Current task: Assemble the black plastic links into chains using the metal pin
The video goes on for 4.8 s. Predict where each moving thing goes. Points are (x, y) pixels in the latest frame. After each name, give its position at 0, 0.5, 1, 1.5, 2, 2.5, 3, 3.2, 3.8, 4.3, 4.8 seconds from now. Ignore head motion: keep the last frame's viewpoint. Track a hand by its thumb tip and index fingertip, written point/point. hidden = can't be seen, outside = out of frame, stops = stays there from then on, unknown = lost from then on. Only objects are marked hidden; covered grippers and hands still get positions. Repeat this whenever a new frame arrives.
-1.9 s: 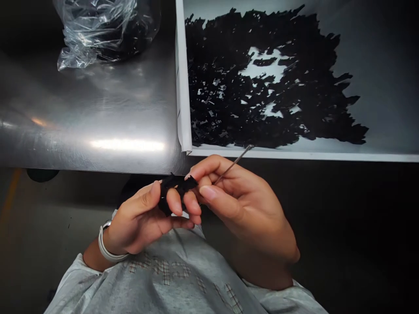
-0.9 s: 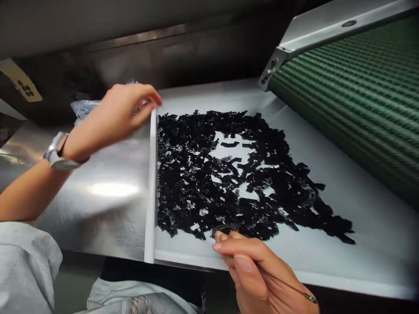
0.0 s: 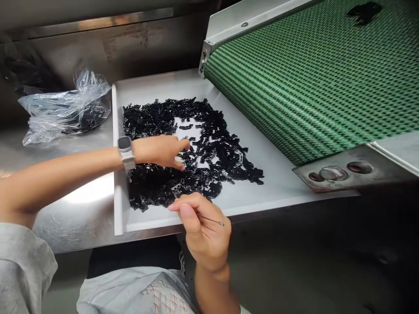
thin metal pin: (206, 218) (207, 220) (206, 206) (186, 177) (190, 182) (194, 188) (198, 209) (187, 214) (165, 223) (156, 225) (154, 230)
curved black plastic link: hidden (173, 161) (161, 146) (156, 169) (152, 170) (154, 171) (132, 206) (121, 228) (95, 219) (89, 231) (89, 246)
curved black plastic link: hidden hidden hidden (167, 172) (173, 178) (175, 181) (165, 208) (157, 212) (140, 220) (128, 220) (115, 227)
left hand: (183, 170)/(184, 156) (172, 166)/(178, 165) (167, 154)/(162, 147) (162, 175)/(162, 172) (166, 185)/(157, 176) (155, 179)/(162, 167) (136, 213)/(138, 210) (117, 225)/(125, 212) (86, 210)/(110, 212) (81, 229)/(101, 251) (75, 248)/(97, 258)
right hand: (175, 199)/(164, 214) (175, 200)/(166, 215) (177, 190)/(167, 202) (161, 174)/(166, 176) (167, 179)/(166, 180) (166, 183)/(163, 184) (169, 201)/(162, 203) (158, 206)/(156, 207) (139, 214)/(142, 211) (126, 223)/(130, 218) (118, 229)/(120, 232)

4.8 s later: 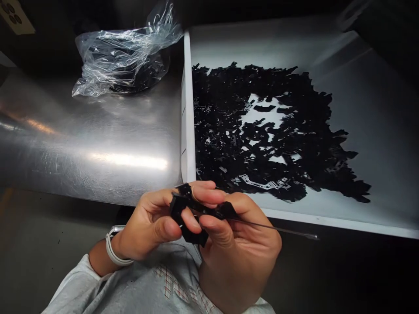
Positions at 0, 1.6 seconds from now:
thin metal pin: (275, 229) (230, 194)
curved black plastic link: (182, 220) (169, 205)
curved black plastic link: (206, 208) (184, 204)
left hand: (165, 217)/(195, 237) (163, 196)/(177, 215)
right hand: (201, 208)/(198, 212) (233, 181)/(202, 195)

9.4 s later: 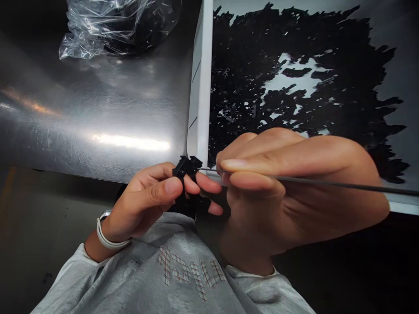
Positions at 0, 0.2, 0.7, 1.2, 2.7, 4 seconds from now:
thin metal pin: hidden hidden (239, 156) (225, 167) (223, 163) (226, 157)
curved black plastic link: (179, 179) (177, 178) (187, 206) (190, 206) (188, 202) (189, 199)
curved black plastic link: (194, 179) (191, 178) (207, 204) (211, 204) (209, 202) (207, 197)
left hand: (181, 175)/(195, 194) (179, 172)/(192, 190) (172, 189)/(196, 213) (178, 190)/(182, 223) (187, 184)/(184, 213) (187, 184)/(182, 214)

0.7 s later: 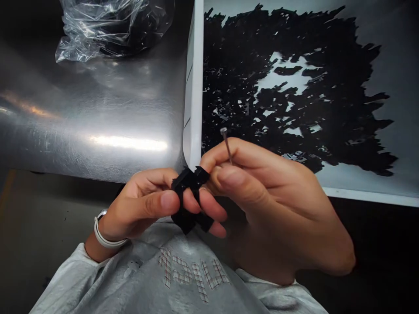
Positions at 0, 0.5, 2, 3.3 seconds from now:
thin metal pin: (228, 152) (216, 162) (214, 159) (216, 152)
left hand: (166, 185)/(189, 207) (172, 186)/(177, 218) (180, 179)/(180, 210) (179, 180)/(178, 211)
right hand: (197, 174)/(214, 193) (201, 180)/(217, 196) (186, 184)/(215, 184) (188, 174)/(215, 184)

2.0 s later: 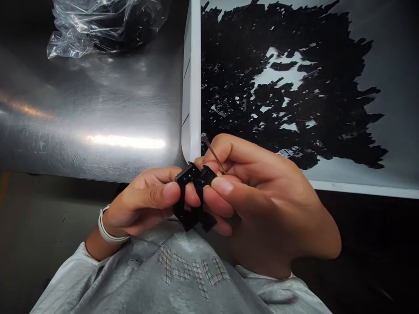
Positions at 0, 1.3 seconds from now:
right hand: (187, 183)/(216, 182) (189, 173)/(216, 182)

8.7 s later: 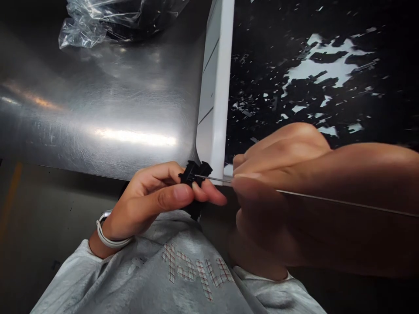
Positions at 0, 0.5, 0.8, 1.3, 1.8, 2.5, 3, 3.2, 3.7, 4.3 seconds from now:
thin metal pin: hidden hidden hidden (267, 174) (278, 170) (280, 174) (284, 185) (281, 185) hidden (265, 189)
curved black plastic link: (188, 181) (184, 180) (182, 182) (201, 217) (205, 215) (197, 218) (196, 219) (195, 220) (202, 223) (206, 224)
curved black plastic link: (202, 179) (198, 177) (197, 180) (214, 215) (219, 214) (220, 218) (218, 219) (217, 220) (223, 225) (223, 227)
left hand: (188, 182)/(197, 203) (181, 177)/(195, 197) (178, 176)/(196, 198) (195, 210)/(198, 236) (200, 205)/(196, 231) (184, 202)/(193, 231) (188, 205)/(191, 228) (185, 206)/(191, 227) (197, 207)/(198, 236) (207, 208)/(194, 231)

